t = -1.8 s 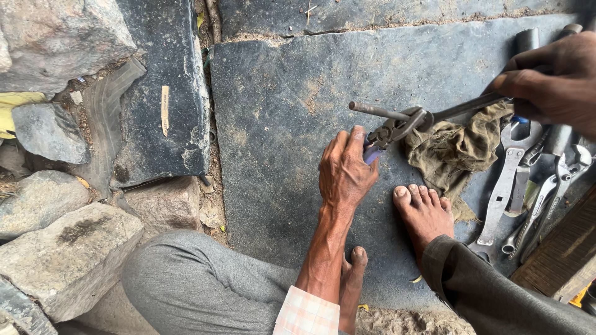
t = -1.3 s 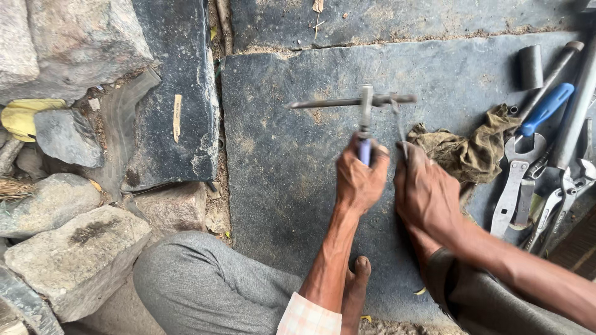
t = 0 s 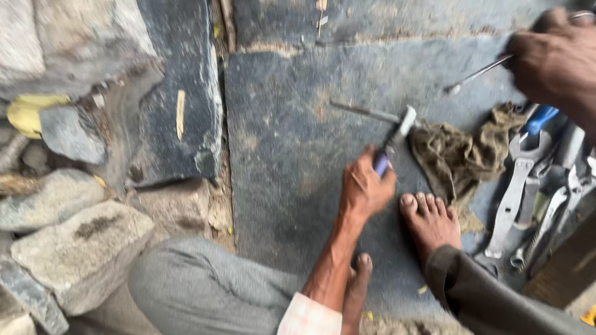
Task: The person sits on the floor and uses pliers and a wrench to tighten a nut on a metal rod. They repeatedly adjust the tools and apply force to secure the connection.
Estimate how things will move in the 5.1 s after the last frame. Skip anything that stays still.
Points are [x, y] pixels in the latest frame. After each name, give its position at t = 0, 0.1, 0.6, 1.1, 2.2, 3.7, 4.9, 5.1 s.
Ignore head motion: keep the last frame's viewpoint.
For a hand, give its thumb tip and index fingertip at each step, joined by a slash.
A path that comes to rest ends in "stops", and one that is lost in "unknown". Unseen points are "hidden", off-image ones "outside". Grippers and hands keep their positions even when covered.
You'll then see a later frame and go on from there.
pliers with purple handles: [390, 147] [382, 139] [383, 154] [384, 152] [373, 140] [387, 150] [395, 151] [392, 148]
threaded metal rod with nut: [377, 114] [374, 111] [386, 127] [388, 126] [365, 114] [390, 122] [396, 117] [389, 116]
small open-ended wrench: [484, 72] [470, 88] [483, 131] [477, 127] [497, 106] [476, 132] [452, 99] [452, 91]
left hand: [389, 164]/[380, 155] [380, 158]/[370, 151] [386, 164]/[375, 138] [386, 163]/[375, 140] [374, 150]/[365, 138] [389, 166]/[376, 142] [401, 175]/[392, 171] [382, 167]/[374, 158]
right hand: [410, 212]/[401, 185] [410, 209]/[402, 182] [413, 221]/[401, 182] [413, 223]/[400, 183] [413, 198]/[406, 171] [415, 230]/[402, 185] [413, 181]/[406, 154] [408, 206]/[400, 182]

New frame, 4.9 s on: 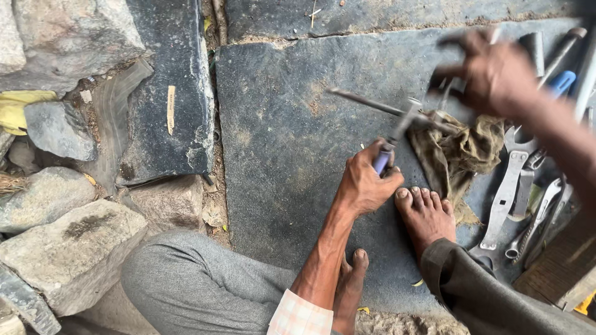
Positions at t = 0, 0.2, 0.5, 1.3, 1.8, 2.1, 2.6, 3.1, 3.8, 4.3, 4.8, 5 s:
pliers with purple handles: [390, 144] [387, 142] [358, 124] [371, 138] [379, 145] [379, 146] [366, 129] [382, 140] [366, 123] [365, 130] [387, 143] [369, 132]
threaded metal rod with nut: [391, 110] [384, 109] [344, 99] [371, 112] [384, 122] [384, 123] [349, 101] [381, 108] [354, 96] [358, 105] [382, 111] [360, 105]
small open-ended wrench: [447, 90] [448, 83] [388, 131] [477, 125] [479, 121] [475, 121] [414, 121] [441, 88] [394, 124] [424, 108] [438, 92] [427, 103]
left hand: [396, 169]/[388, 165] [378, 161]/[370, 152] [368, 144]/[361, 141] [370, 153]/[358, 132] [381, 155]/[368, 126] [381, 156]/[369, 128] [373, 139]/[364, 138] [391, 159]/[383, 153] [377, 137]/[374, 143] [366, 141]/[359, 138] [388, 149]/[382, 145] [368, 144]/[356, 137]
right hand: [409, 175]/[402, 148] [404, 200]/[396, 176] [379, 162]/[389, 160] [412, 215]/[401, 178] [414, 215]/[402, 177] [410, 214]/[399, 179] [439, 143]/[432, 128] [424, 79]/[419, 55] [366, 156]/[371, 144] [413, 178]/[409, 160] [407, 203]/[397, 175] [415, 186]/[409, 163]

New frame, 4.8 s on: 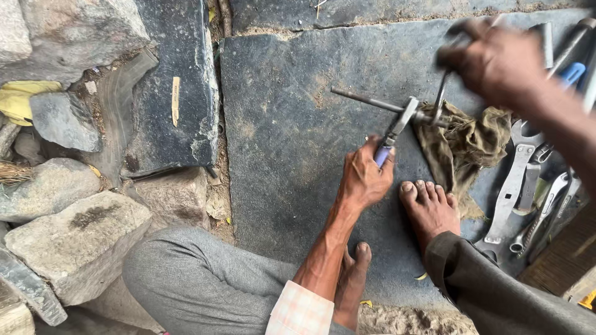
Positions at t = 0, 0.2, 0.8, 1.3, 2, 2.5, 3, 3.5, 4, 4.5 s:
pliers with purple handles: [391, 138] [373, 127] [383, 135] [386, 131] [389, 135] [368, 120] [367, 120] [375, 127] [391, 137] [371, 124]
threaded metal rod with nut: [386, 106] [364, 100] [374, 106] [380, 98] [387, 102] [359, 92] [356, 93] [367, 99] [390, 102] [362, 93]
small open-ended wrench: [442, 87] [432, 98] [442, 78] [411, 123] [435, 114] [404, 126] [418, 123] [442, 82] [454, 78] [426, 91]
left hand: [391, 144]/[385, 140] [371, 139]/[359, 132] [384, 144]/[376, 143] [391, 140]/[387, 143] [392, 144]/[386, 146] [376, 127]/[370, 132] [369, 137]/[359, 131] [371, 146]/[363, 140] [383, 149]/[376, 146] [379, 138]/[374, 144]
right hand: [409, 198]/[400, 171] [418, 181]/[412, 159] [444, 42]/[437, 36] [383, 106]/[384, 110] [400, 182]/[394, 160] [393, 167]/[398, 156] [402, 191]/[396, 161] [458, 52]/[457, 50] [409, 197]/[399, 168] [424, 80]/[421, 68]

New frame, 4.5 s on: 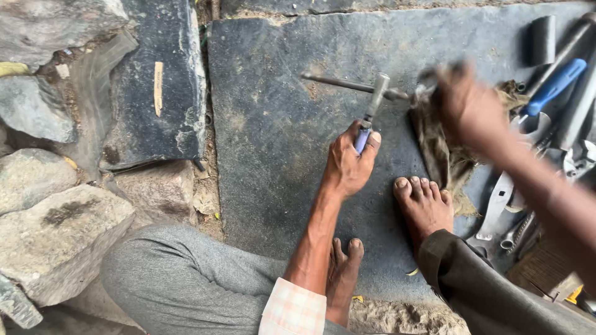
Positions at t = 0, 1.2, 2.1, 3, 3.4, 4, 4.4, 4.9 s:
pliers with purple handles: [369, 119] [362, 120] [377, 127] [371, 121] [371, 123] [372, 131] stops
threaded metal rod with nut: [361, 87] [361, 91] [379, 97] [366, 91] [366, 91] [367, 101] stops
small open-ended wrench: [426, 87] [487, 113] [472, 116] [446, 117] [437, 110] [443, 118] [413, 158] [405, 161]
left hand: [377, 134]/[371, 139] [362, 136]/[349, 120] [375, 145]/[360, 117] [370, 137]/[357, 123] [385, 138]/[379, 147] [390, 150]/[391, 152] [390, 149]/[392, 151] [391, 149]/[395, 158]
right hand: [425, 77]/[421, 64] [415, 218]/[400, 174] [408, 210]/[396, 170] [484, 143]/[476, 150] [447, 123]/[435, 128] [445, 142]/[429, 144] [418, 160]/[401, 166] [412, 160]/[393, 167]

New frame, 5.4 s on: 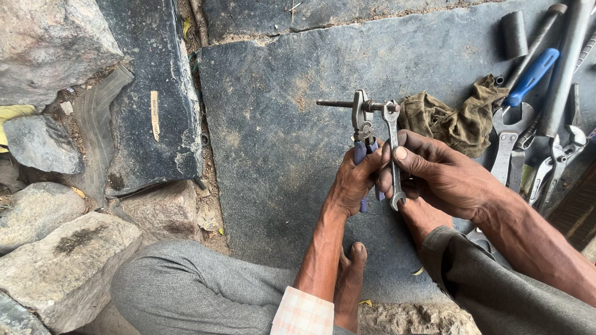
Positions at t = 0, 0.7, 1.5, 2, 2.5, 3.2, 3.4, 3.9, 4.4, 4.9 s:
pliers with purple handles: [365, 133] [388, 133] [371, 136] [369, 135] [369, 136] [368, 136] [372, 136] [370, 136] [370, 137] [373, 141]
threaded metal rod with nut: [356, 105] [377, 107] [365, 106] [364, 106] [364, 106] [364, 107] [369, 108] [366, 108] [365, 107] [373, 111]
small open-ended wrench: [395, 154] [385, 160] [417, 153] [411, 156] [411, 141] [423, 147] [417, 152] [410, 152] [412, 150] [438, 112]
left hand: [383, 148]/[388, 158] [376, 142]/[378, 148] [389, 152]/[380, 169] [389, 150]/[383, 165] [388, 153]/[381, 167] [386, 155]/[382, 164] [391, 155]/[388, 166] [389, 154]/[387, 163] [390, 155]/[387, 165] [386, 159]/[374, 172]
right hand: [402, 156]/[387, 167] [403, 198]/[387, 168] [422, 156]/[409, 164] [417, 152]/[406, 161] [409, 158]/[400, 159] [417, 159]/[407, 165] [424, 158]/[412, 167] [415, 153]/[403, 160] [419, 151]/[406, 159] [403, 204]/[393, 180]

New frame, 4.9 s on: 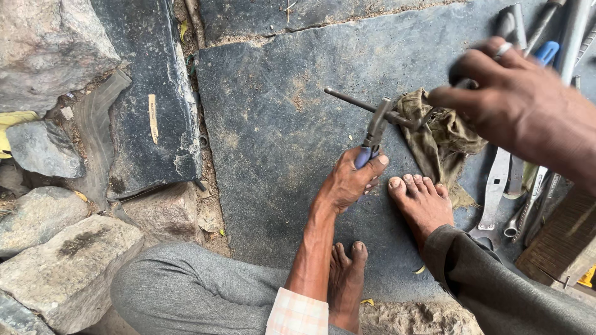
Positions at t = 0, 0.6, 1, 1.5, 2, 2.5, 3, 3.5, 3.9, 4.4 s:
small open-ended wrench: [438, 110] [438, 125] [464, 118] stops
left hand: [386, 159]/[374, 172] [377, 148]/[368, 151] [381, 150]/[372, 147] [378, 152]/[372, 154] [379, 153]/[372, 153] [379, 152]/[373, 154] [378, 151]/[370, 147] [378, 153]/[372, 155] stops
right hand: [405, 203]/[394, 179] [404, 199]/[395, 176] [431, 118]/[425, 137] [431, 115]/[423, 136] [438, 108]/[424, 134] [431, 118]/[421, 121] [423, 133]/[428, 124] [419, 136]/[424, 128] [427, 117]/[421, 136] [432, 110]/[422, 134]

